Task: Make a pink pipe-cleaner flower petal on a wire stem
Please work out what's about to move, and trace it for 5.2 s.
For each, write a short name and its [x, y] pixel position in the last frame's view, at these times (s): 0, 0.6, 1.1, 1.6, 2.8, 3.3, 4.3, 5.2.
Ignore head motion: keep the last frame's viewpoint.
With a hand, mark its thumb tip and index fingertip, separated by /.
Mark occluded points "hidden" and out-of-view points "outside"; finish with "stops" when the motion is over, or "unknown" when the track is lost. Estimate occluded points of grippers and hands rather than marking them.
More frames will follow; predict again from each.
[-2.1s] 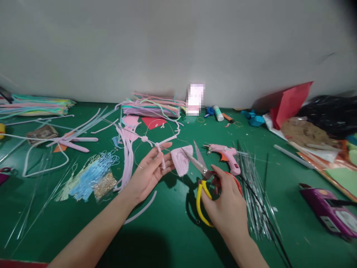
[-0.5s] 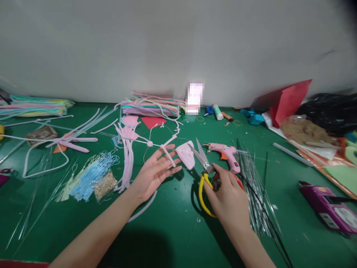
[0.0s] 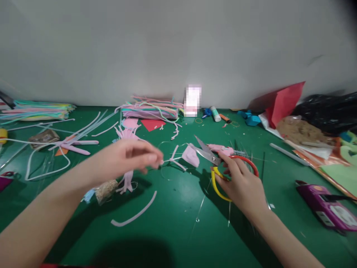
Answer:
scissors with red and yellow handles: [219, 164] [223, 167] [222, 167] [220, 165] [218, 173] [217, 171] [213, 162] [211, 158]
pink pipe-cleaner petal on wire stem: [183, 156] [189, 159] [188, 173] [180, 167] [180, 175] [181, 173] [179, 172] [174, 171]
left hand: [158, 163]/[163, 162] [192, 162]/[186, 151] [197, 173]/[191, 158] [184, 157]/[187, 157] [183, 165]/[188, 162] [184, 163]/[188, 160] [182, 161]/[184, 158] [178, 163]/[178, 158]
right hand: [218, 168]/[220, 154] [219, 173]/[223, 162] [221, 173]/[222, 162] [217, 172]/[220, 159] [222, 177]/[217, 167] [218, 176]/[216, 165] [221, 160]/[215, 160] [212, 159]/[214, 156]

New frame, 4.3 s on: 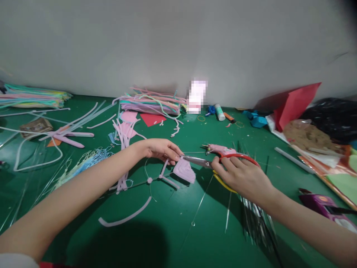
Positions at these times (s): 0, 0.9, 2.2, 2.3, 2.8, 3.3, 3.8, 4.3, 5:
scissors with red and yellow handles: [214, 165] [211, 160] [213, 183] stops
pink pipe-cleaner petal on wire stem: [176, 172] [171, 172] [179, 168] [178, 170] [174, 164] [175, 166] stops
left hand: [180, 161]/[182, 158] [176, 163]/[176, 158] [178, 151]/[173, 153] [178, 153]/[174, 157] [172, 149]/[165, 154] [175, 169]/[173, 167] [175, 170]/[173, 167] [173, 168]/[173, 162] [144, 201]/[142, 191]
right hand: [223, 163]/[216, 162] [213, 161]/[215, 158] [183, 154]/[184, 160] [181, 157]/[183, 162] [171, 169]/[173, 171] [174, 165]/[174, 172] [174, 167]/[174, 173] [173, 168]/[175, 172] [180, 162]/[179, 169]

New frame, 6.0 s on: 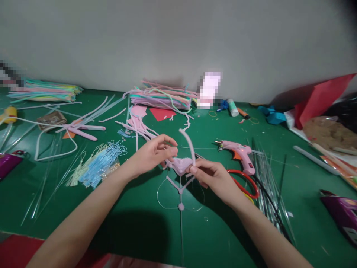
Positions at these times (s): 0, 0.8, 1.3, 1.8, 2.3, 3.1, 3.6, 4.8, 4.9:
pink pipe-cleaner petal on wire stem: [181, 173] [181, 174] [181, 174] [181, 174] [178, 176] [183, 172] [186, 152] [190, 154] [191, 155]
short pink pipe cleaner: [191, 148] [179, 171] [179, 178] [181, 175] [183, 184] [207, 169] [186, 161] [188, 158] [188, 158]
left hand: [178, 152]/[177, 149] [159, 155]/[149, 164] [176, 184]/[171, 175] [168, 177]/[165, 179] [161, 162]/[163, 171] [178, 178]/[175, 184] [188, 162]/[188, 161] [175, 154]/[186, 152] [178, 157]/[185, 151]
right hand: [189, 170]/[187, 175] [194, 173]/[195, 178] [192, 179]/[193, 185] [194, 176]/[195, 178] [198, 175]/[192, 176] [223, 153]/[218, 152] [212, 156]/[209, 153] [206, 158]/[208, 154] [209, 156]/[210, 153]

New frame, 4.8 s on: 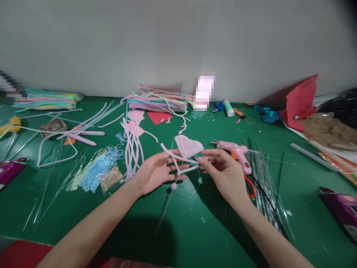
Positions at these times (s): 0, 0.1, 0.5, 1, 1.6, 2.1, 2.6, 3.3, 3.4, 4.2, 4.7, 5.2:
pink pipe-cleaner petal on wire stem: [185, 155] [186, 156] [184, 156] [182, 160] [182, 160] [184, 163] [182, 159] [195, 176] [195, 176] [191, 176] [190, 172] [193, 169]
short pink pipe cleaner: [181, 159] [181, 159] [181, 159] [180, 168] [179, 166] [180, 168] [180, 165] [186, 181] [186, 181] [186, 185] [184, 181] [185, 178]
left hand: [170, 156]/[181, 153] [174, 159]/[180, 153] [173, 155]/[174, 154] [179, 165]/[171, 161] [178, 163]/[172, 159] [181, 166]/[177, 162] [177, 163]/[173, 160] [188, 178]/[184, 173] [189, 179]/[184, 173] [189, 179]/[183, 163] [188, 176]/[181, 162] [177, 162]/[173, 159]
right hand: [200, 159]/[202, 155] [203, 157]/[205, 153] [204, 157]/[205, 153] [198, 161]/[205, 155] [201, 162]/[198, 156] [199, 167]/[191, 160] [200, 158]/[197, 165] [191, 168]/[189, 166] [190, 169]/[187, 166] [192, 175]/[185, 172] [188, 173]/[185, 169] [189, 168]/[190, 177]

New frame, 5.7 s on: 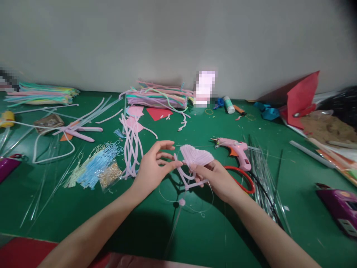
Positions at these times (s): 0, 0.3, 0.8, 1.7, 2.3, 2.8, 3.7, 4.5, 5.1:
pink pipe-cleaner petal on wire stem: [193, 165] [191, 165] [191, 167] [190, 165] [191, 150] [179, 157] [180, 163] stops
short pink pipe cleaner: [185, 175] [185, 175] [186, 179] [185, 175] [191, 153] [192, 161] [189, 166] [181, 159] [182, 157]
left hand: [181, 162]/[174, 148] [179, 159]/[178, 158] [183, 161]/[180, 158] [179, 154]/[181, 157] [186, 162]/[186, 164] [188, 162]/[189, 164] [181, 167]/[180, 163] [180, 158]/[182, 159] [181, 154]/[182, 156]
right hand: [190, 165]/[190, 173] [188, 165]/[189, 175] [188, 168]/[189, 172] [191, 166]/[188, 171] [203, 157]/[187, 154] [199, 161]/[197, 146] [190, 167]/[192, 170] [185, 162]/[184, 165] [185, 162]/[183, 164]

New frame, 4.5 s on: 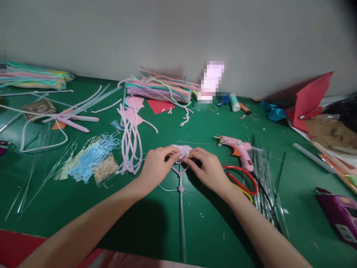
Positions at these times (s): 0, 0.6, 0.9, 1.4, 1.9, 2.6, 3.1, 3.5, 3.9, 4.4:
short pink pipe cleaner: [182, 156] [183, 154] [182, 153] [181, 154] [182, 155] [181, 154] [181, 156] [174, 162] stops
left hand: [181, 154]/[183, 156] [182, 150]/[183, 153] [181, 150]/[181, 152] [175, 162]/[178, 151] [178, 157]/[184, 156] [182, 160]/[183, 148] [180, 157]/[178, 156] [164, 164]/[163, 166] [159, 165]/[161, 167] [161, 162]/[158, 166]
right hand: [185, 159]/[184, 162] [186, 159]/[184, 161] [185, 158]/[185, 162] [186, 160]/[183, 161] [187, 160]/[183, 159] [183, 162]/[179, 158] [182, 156]/[179, 162] [186, 155]/[184, 161] [190, 157]/[188, 162] [193, 157]/[192, 159]

